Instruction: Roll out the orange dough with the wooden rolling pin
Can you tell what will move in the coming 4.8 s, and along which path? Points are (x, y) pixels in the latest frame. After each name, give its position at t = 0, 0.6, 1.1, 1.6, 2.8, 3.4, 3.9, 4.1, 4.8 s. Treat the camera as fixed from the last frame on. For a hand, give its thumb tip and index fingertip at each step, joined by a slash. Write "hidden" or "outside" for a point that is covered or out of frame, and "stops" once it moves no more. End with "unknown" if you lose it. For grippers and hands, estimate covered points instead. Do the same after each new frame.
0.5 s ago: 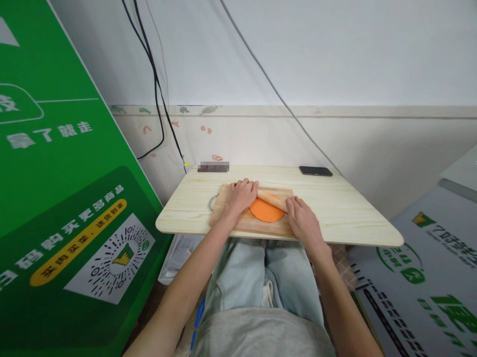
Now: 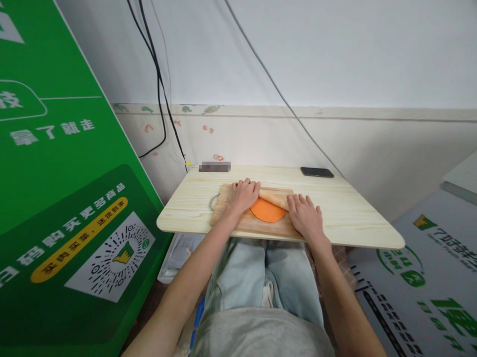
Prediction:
right hand: (289, 198)/(288, 198) (283, 211)/(289, 202) (288, 210)/(288, 203) (294, 202)/(288, 204) (300, 197)/(297, 201) (298, 204)/(292, 206) (296, 211)/(293, 207) (302, 200)/(295, 203) (301, 207)/(295, 206)

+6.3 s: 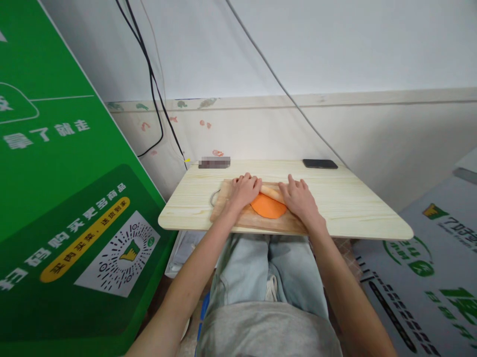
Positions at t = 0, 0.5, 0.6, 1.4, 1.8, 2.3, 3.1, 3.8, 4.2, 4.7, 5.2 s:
right hand: (284, 188)/(282, 179) (260, 207)/(270, 193) (266, 200)/(274, 189) (272, 192)/(279, 185) (283, 182)/(290, 176) (268, 200)/(278, 189) (262, 212)/(274, 195) (282, 190)/(283, 193) (274, 201)/(280, 194) (272, 205)/(281, 194) (282, 189)/(285, 193)

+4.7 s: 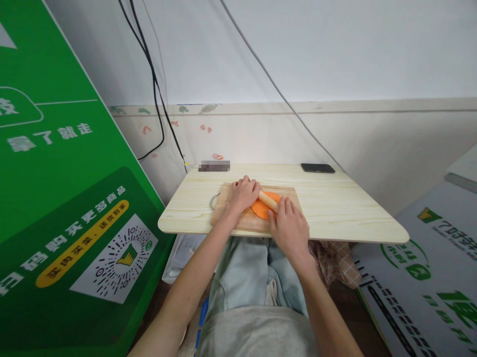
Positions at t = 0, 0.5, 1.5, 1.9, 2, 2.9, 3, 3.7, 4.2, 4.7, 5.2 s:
right hand: (272, 209)/(281, 198) (281, 193)/(284, 197) (266, 213)/(277, 198) (285, 194)/(286, 191) (279, 202)/(283, 196) (274, 211)/(280, 199) (277, 205)/(281, 198) (277, 204)/(279, 199) (278, 209)/(280, 200) (284, 199)/(283, 199) (288, 195)/(286, 197)

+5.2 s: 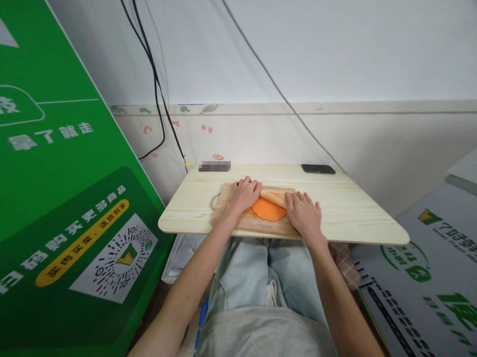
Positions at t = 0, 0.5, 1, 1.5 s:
right hand: (288, 196)/(286, 197) (273, 211)/(283, 200) (284, 203)/(284, 201) (291, 191)/(294, 186)

